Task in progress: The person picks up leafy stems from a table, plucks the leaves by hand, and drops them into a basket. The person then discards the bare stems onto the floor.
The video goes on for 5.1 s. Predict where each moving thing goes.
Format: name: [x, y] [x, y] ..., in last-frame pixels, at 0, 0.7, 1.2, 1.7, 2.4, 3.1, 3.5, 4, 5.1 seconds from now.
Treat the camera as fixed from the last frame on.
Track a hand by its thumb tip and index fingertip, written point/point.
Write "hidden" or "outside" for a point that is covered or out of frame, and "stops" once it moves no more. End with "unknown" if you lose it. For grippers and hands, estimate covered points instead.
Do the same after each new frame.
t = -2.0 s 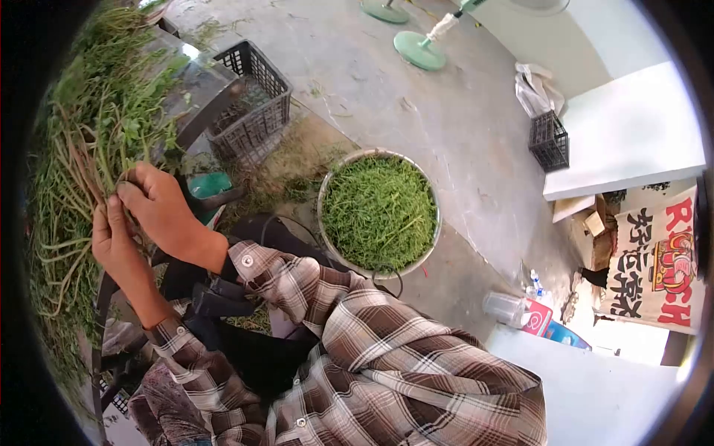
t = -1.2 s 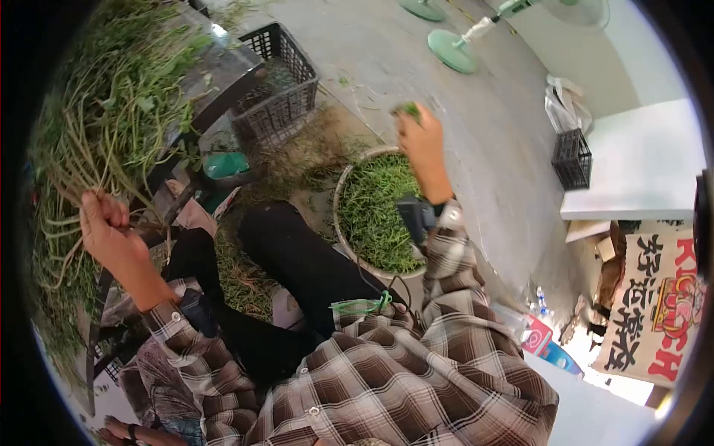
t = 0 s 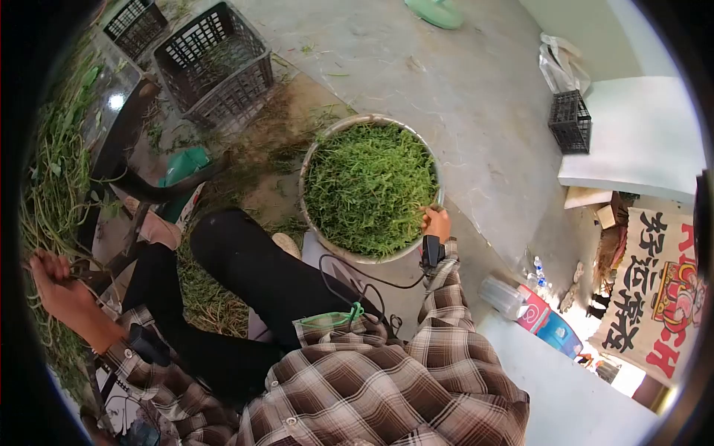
bunch of green and reddish stems: [42, 250] [38, 278] hidden hidden hidden [39, 229] hidden hidden hidden
single thin bare stem: [430, 209] [406, 174] [286, 64] [66, 137] hidden hidden hidden hidden hidden
left hand: [36, 259]/[44, 252] [36, 278]/[41, 267] [36, 286]/[41, 277] [37, 284]/[47, 271] [37, 289]/[50, 286] [40, 291]/[56, 286] [42, 294]/[55, 284] [44, 285]/[60, 282] unknown
right hand: [428, 207]/[429, 205] [414, 174]/[413, 166] [286, 83]/[290, 76] [55, 116]/[61, 119] unknown

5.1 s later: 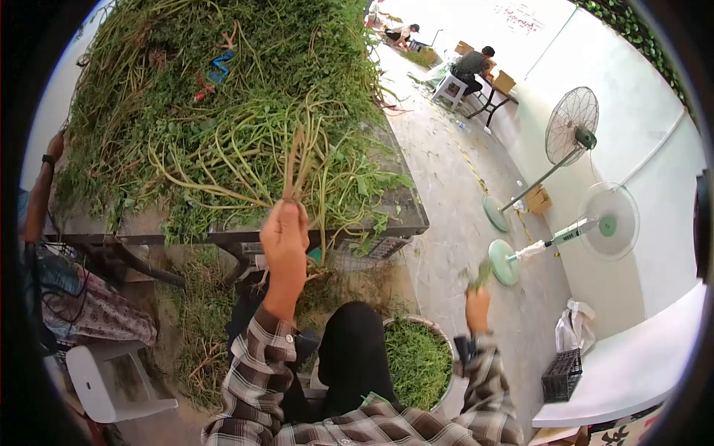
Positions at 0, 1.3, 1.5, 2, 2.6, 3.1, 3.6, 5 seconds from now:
bunch of green and reddish stems: [296, 184] [286, 204] [305, 204] [327, 214] [335, 216] [338, 213] [341, 219] [351, 221]
handful of green leaves: hidden hidden hidden [383, 158] [403, 170] [383, 180] [414, 177] [406, 165]
left hand: [292, 203]/[307, 221] [312, 204]/[308, 198] [319, 206]/[324, 204] [327, 214]/[340, 215] [343, 223]/[349, 228] [348, 218]/[347, 230] [345, 228]/[345, 240] [360, 231]/[357, 244]
right hand: [468, 290]/[468, 294] [343, 264]/[340, 250] [339, 278]/[336, 266] [354, 239]/[352, 234] [347, 219]/[346, 218] [359, 190]/[356, 199] [406, 171]/[400, 177] [381, 176]/[379, 178]

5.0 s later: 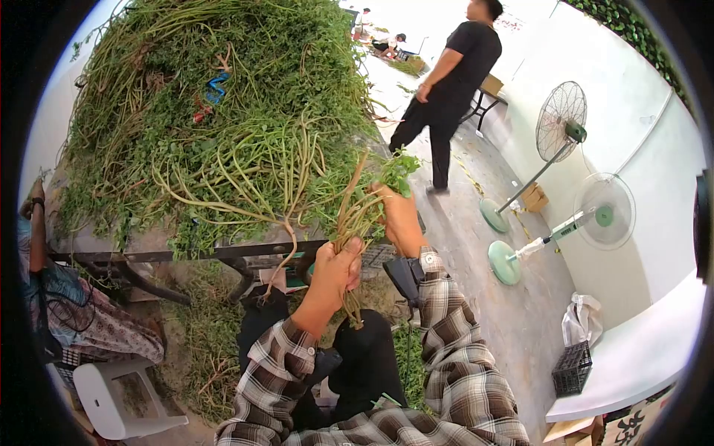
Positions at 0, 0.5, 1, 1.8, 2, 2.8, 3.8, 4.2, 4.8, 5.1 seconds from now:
bunch of green and reddish stems: [349, 229] [356, 232] [360, 249] [350, 240] [350, 242] [327, 235] [345, 243] [348, 241] [329, 238] [355, 243]
handful of green leaves: [398, 173] [404, 171] [477, 172] hidden hidden hidden hidden hidden hidden hidden
left hand: [359, 236]/[356, 249] [364, 237]/[363, 250] [364, 258]/[362, 271] [355, 246]/[371, 253] [356, 247]/[370, 254] [327, 233]/[344, 235] [351, 244]/[366, 240] [357, 250]/[364, 248] [341, 239]/[346, 231] [364, 250]/[367, 236]
right hand: [375, 185]/[374, 187] [382, 176]/[380, 181] [468, 172]/[468, 180] [453, 334]/[454, 330] [433, 294]/[429, 292] [377, 291]/[370, 292] [359, 274]/[355, 270] [371, 272]/[363, 275] [404, 281]/[398, 276] [370, 259]/[368, 245]

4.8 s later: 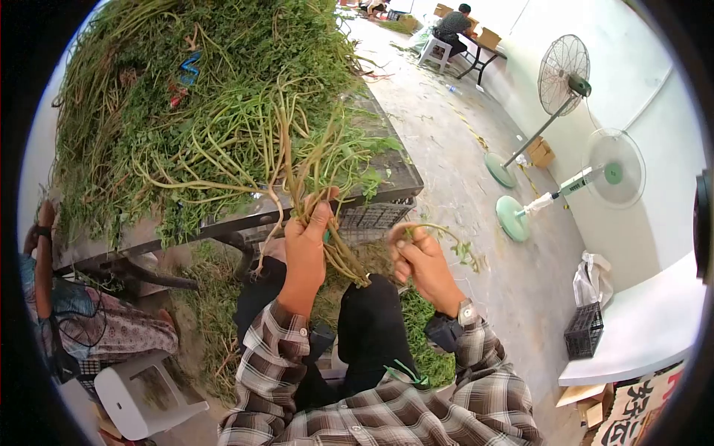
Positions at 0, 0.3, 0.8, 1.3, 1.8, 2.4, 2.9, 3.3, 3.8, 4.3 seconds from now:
bunch of green and reddish stems: [310, 203] [339, 205] [279, 199] [331, 215] [380, 234] [372, 228] [376, 225] [387, 237] [361, 222] [375, 222]
left hand: [323, 202]/[330, 193] [348, 212]/[353, 196] [292, 195]/[297, 192] [349, 215]/[356, 218] [395, 252]/[391, 245] [379, 242]/[384, 246] [380, 241]/[385, 245] [391, 253]/[392, 258] [376, 239]/[377, 246] [382, 247]/[387, 248]
right hand: [399, 244]/[393, 238] [356, 222]/[354, 206] [363, 258]/[363, 267] [397, 248]/[402, 258] [375, 270]/[360, 261] [376, 274]/[365, 267] [447, 229]/[449, 202] [421, 250]/[421, 244] [478, 249]/[474, 242] [379, 260]/[370, 253]

